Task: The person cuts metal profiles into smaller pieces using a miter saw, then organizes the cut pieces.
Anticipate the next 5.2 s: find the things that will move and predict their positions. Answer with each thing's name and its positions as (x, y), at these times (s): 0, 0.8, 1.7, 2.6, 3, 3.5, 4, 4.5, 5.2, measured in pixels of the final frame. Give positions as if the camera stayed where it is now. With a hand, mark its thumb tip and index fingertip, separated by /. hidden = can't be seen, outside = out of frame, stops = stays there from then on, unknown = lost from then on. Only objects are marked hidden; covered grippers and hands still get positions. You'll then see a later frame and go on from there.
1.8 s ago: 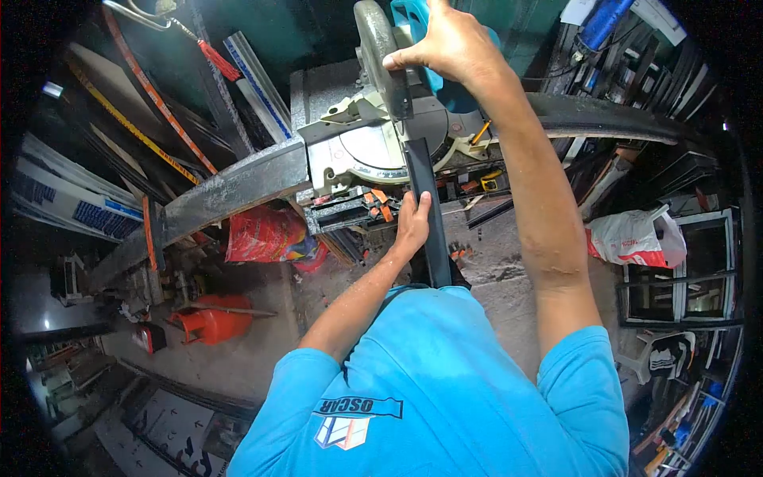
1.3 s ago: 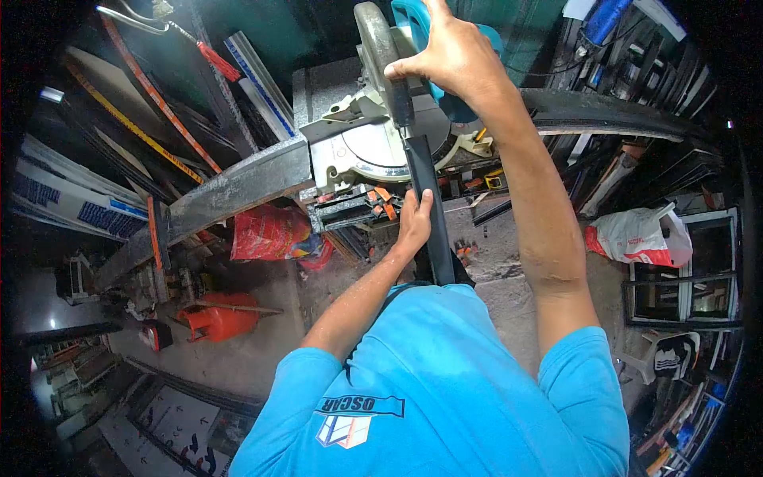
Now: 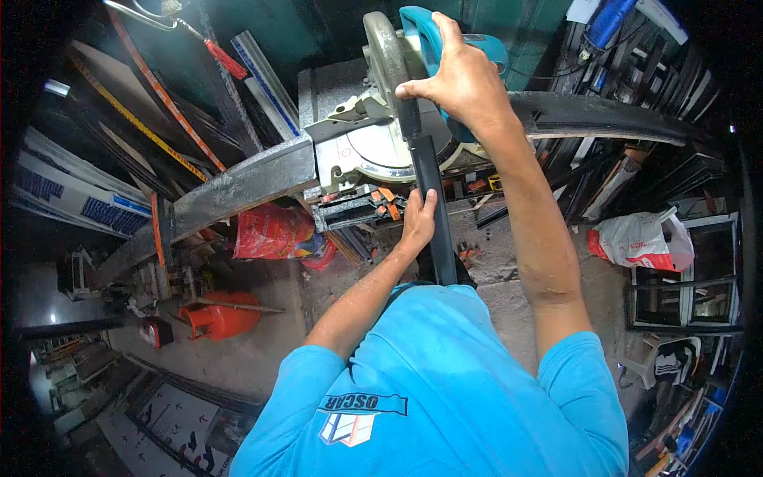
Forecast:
miter saw head with teal handle: (415, 74) (415, 76) (414, 78) (415, 80) (413, 67) (399, 26) stops
dark metal profile with orange film: (435, 210) (436, 210) (436, 209) (436, 210) (436, 210) (394, 214) (306, 163) (305, 166) (412, 209)
left hand: (431, 189)/(430, 199) (431, 190)/(431, 199) (432, 190)/(430, 198) (432, 191)/(431, 196) (432, 191)/(430, 195) (372, 187)/(384, 189) (286, 159)/(288, 161) (305, 177)/(301, 149) (411, 194)/(411, 195)
right hand: (402, 92)/(437, 23) (404, 98)/(442, 24) (407, 99)/(448, 28) (406, 104)/(446, 31) (401, 83)/(438, 11) (381, 12)/outside (379, 9)/outside (378, 10)/outside (382, 12)/outside

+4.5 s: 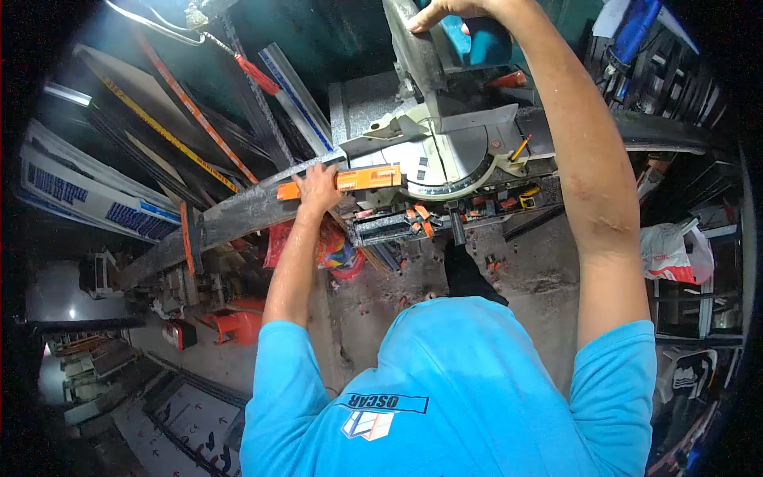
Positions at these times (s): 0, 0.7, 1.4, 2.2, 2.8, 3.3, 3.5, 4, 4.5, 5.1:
miter saw head with teal handle: (438, 45) (440, 51) (442, 58) (446, 74) (452, 86) (452, 89) (451, 91) stops
dark metal profile with orange film: (340, 182) (448, 227) (466, 229) stops
left hand: (340, 193)/(336, 165) (447, 214)/(446, 214) (467, 215)/(464, 220) stops
right hand: (418, 32)/(446, 10) (423, 37)/outside (425, 47)/outside (437, 69)/(467, 15) (447, 89)/(472, 26) (448, 94)/(471, 25) (449, 97)/(472, 27) (448, 100)/(472, 26) (442, 111)/(478, 36) (445, 118)/(481, 41)

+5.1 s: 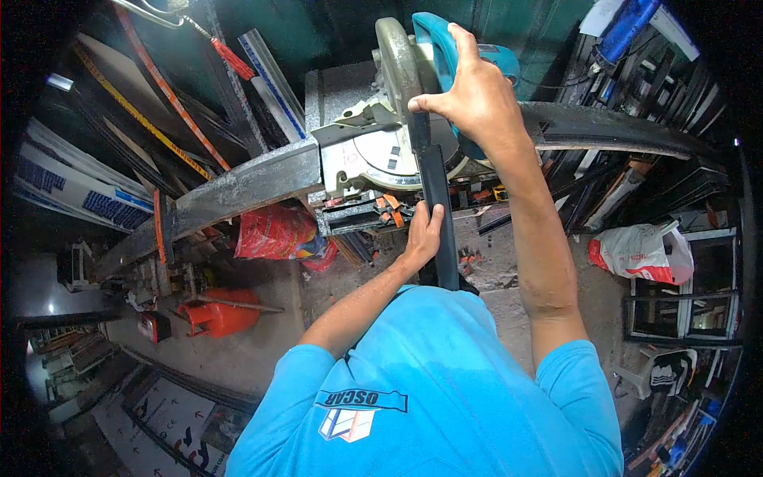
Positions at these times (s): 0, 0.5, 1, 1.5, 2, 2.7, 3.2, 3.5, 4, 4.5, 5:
miter saw head with teal handle: (424, 81) (425, 83) (426, 84) (425, 76) (408, 30) (428, 27) (448, 28) (459, 23) (406, 19) (417, 26) (410, 27)
dark metal profile with orange film: (440, 217) (441, 218) (440, 217) (439, 217) (396, 218) (227, 205) (221, 199) stops
dark metal profile with orange film: (162, 227) (162, 227) (162, 227) (162, 227) (162, 227) (162, 227) (159, 224) (166, 229) (188, 281) (253, 234) (425, 226)
left hand: (440, 204)/(435, 211) (439, 204)/(435, 209) (439, 204)/(433, 213) (439, 204)/(432, 213) (388, 208)/(396, 199) (222, 179)/(212, 186) (177, 222)/(164, 227) (173, 250)/(168, 250) (186, 283)/(187, 268) (260, 236)/(257, 218) (419, 204)/(421, 199)
right hand: (415, 103)/(458, 27) (415, 109)/(459, 33) (416, 110)/(460, 37) (415, 92)/(459, 16) (395, 12)/outside (447, 1)/outside (485, 0)/outside outside outside outside (396, 13)/outside

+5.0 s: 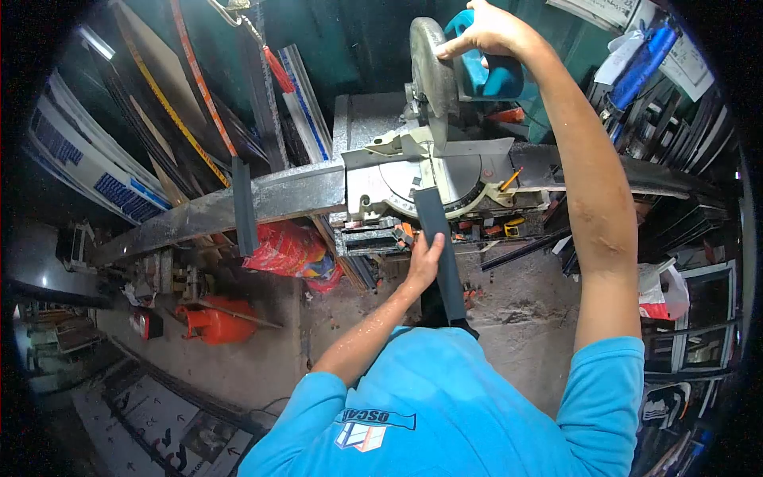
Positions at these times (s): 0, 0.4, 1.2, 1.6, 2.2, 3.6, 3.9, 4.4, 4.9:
miter saw head with teal handle: (453, 69) (454, 71) (461, 87) (461, 94) (461, 96) (462, 101) stops
dark metal profile with orange film: (441, 254) (456, 251) (456, 242) stops
left hand: (438, 233)/(439, 229) (457, 227)/(453, 230) (456, 215)/(458, 221) stops
right hand: (445, 55)/(475, 23) (444, 64)/(469, 31) (451, 85)/(488, 38) (453, 92)/(487, 49) (454, 96)/(490, 52) (458, 101)/(493, 57) (459, 105)/(493, 59) (456, 105)/(491, 53) (450, 115)/(489, 54)

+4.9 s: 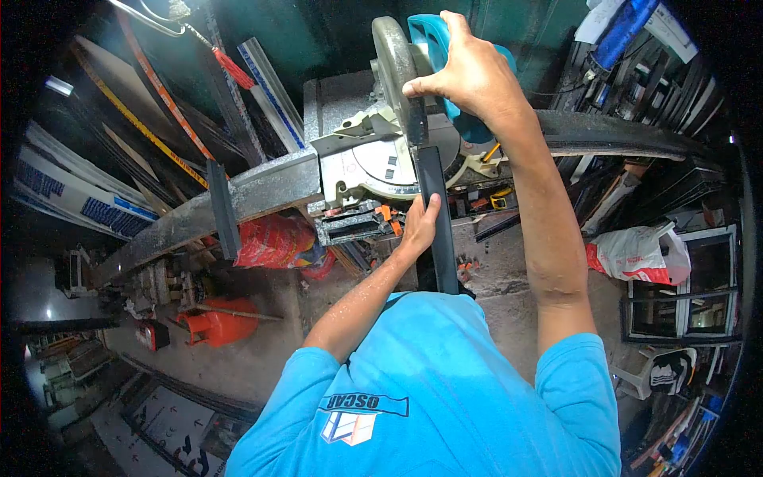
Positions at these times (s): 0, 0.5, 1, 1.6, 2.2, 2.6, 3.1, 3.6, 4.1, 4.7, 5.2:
miter saw head with teal handle: (421, 79) (421, 80) (422, 82) (423, 84) (421, 80) (416, 57) (401, 40) (400, 36) (404, 38) (407, 40) (410, 46)
dark metal profile with orange film: (439, 219) (439, 220) (439, 221) (438, 221) (439, 221) (437, 223) (334, 208) (303, 180) (301, 179) (389, 213) (434, 225)
left hand: (434, 195)/(435, 198) (434, 195)/(436, 199) (434, 194)/(436, 198) (434, 195)/(437, 203) (436, 195)/(436, 197) (433, 198)/(436, 199) (290, 182)/(309, 177) (276, 170)/(279, 177) (316, 189)/(310, 165) (382, 194)/(384, 194) (432, 199)/(429, 209)
right hand: (409, 90)/(447, 18) (411, 93)/(449, 19) (412, 96)/(453, 22) (412, 100)/(451, 26) (412, 88)/(451, 24) (404, 52)/outside (392, 30)/outside (391, 30)/outside (392, 27)/outside (396, 36)/(424, 1) (398, 34)/outside

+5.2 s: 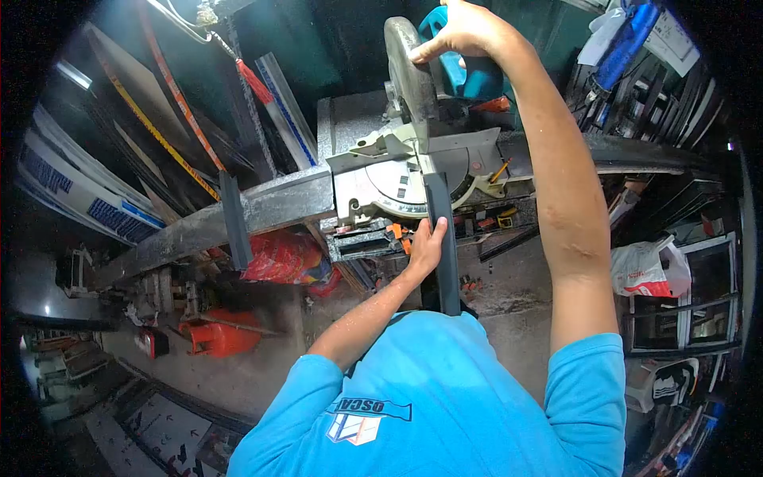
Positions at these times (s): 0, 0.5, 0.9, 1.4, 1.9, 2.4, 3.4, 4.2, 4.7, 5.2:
miter saw head with teal handle: (430, 72) (433, 81) (436, 85) (438, 94) (439, 97) (438, 98) (437, 102) (439, 106) stops
right hand: (420, 60)/(451, 12) (426, 74)/(460, 23) (429, 85)/(461, 36) (428, 90)/(463, 42) (432, 96)/(466, 45) (435, 97)/(467, 47) (428, 110)/(464, 44) (430, 121)/(467, 50) (433, 123)/(471, 60) (434, 124)/(472, 60)

